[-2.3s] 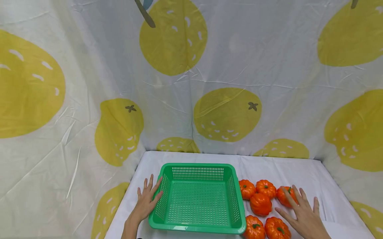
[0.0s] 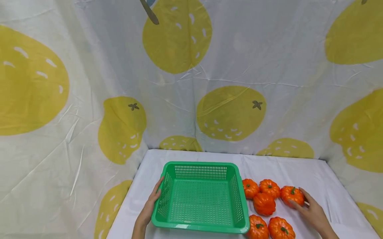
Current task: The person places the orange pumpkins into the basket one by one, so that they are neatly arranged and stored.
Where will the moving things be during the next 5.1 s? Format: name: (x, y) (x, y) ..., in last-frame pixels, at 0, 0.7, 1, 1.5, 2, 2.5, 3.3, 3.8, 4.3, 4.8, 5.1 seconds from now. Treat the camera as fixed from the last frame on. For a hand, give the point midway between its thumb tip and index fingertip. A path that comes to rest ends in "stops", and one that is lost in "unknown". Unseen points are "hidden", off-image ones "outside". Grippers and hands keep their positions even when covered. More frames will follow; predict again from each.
orange pumpkin: (292, 197) (277, 179) (250, 175) (223, 173) (205, 173) (195, 173) (187, 177) (184, 182) (183, 185) stops
right hand: (301, 195) (285, 178) (257, 173) (229, 171) (210, 172) (200, 172) (191, 176) (189, 180) (187, 183) stops

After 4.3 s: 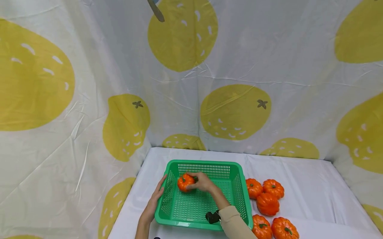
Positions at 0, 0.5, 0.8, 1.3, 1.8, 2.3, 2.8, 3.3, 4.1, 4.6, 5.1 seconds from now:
right hand: (190, 182) (190, 182) (191, 182) (190, 181) (188, 181) (193, 179) (216, 175) (246, 174) (275, 183) (283, 186) (279, 185)

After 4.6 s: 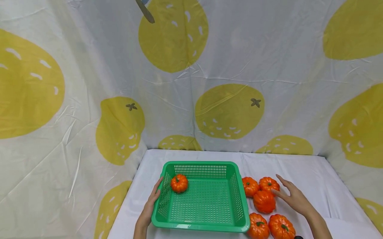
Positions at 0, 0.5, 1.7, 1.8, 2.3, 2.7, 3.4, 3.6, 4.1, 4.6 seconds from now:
orange pumpkin: (269, 186) (269, 186) (279, 192) (280, 193) (282, 195) (284, 193) (264, 174) (254, 171) (233, 167) (216, 169)
right hand: (279, 184) (275, 183) (284, 189) (286, 190) (289, 195) (291, 192) (270, 173) (260, 169) (239, 165) (221, 167)

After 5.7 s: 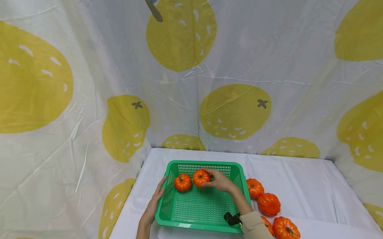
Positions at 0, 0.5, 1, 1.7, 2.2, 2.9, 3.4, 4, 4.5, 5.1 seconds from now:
right hand: (205, 178) (207, 183) (207, 185) (206, 184) (205, 184) (214, 177) (250, 174) (287, 202) (296, 216) (296, 232)

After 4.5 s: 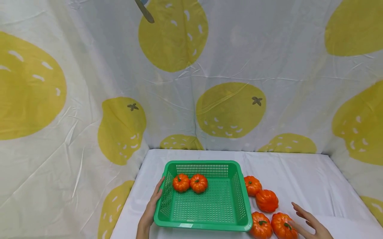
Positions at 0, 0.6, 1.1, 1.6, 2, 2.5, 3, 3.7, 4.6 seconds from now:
orange pumpkin: (284, 226) (284, 226) (285, 226) (288, 225) (289, 223) (290, 219) (291, 217) (289, 201) (253, 172)
right hand: (294, 212) (295, 228) (290, 226) (295, 226) (294, 223) (298, 221) (300, 219) (299, 201) (260, 171)

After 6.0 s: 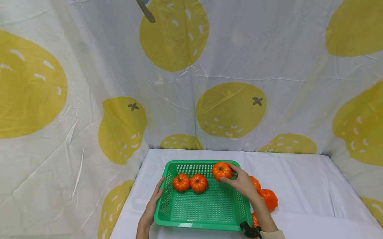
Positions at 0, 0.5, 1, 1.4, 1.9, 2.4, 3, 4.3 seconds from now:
orange pumpkin: (222, 172) (218, 175) (215, 178) (217, 181) stops
right hand: (228, 171) (224, 174) (221, 177) (222, 180) (225, 184) (223, 183) (229, 170) (272, 192)

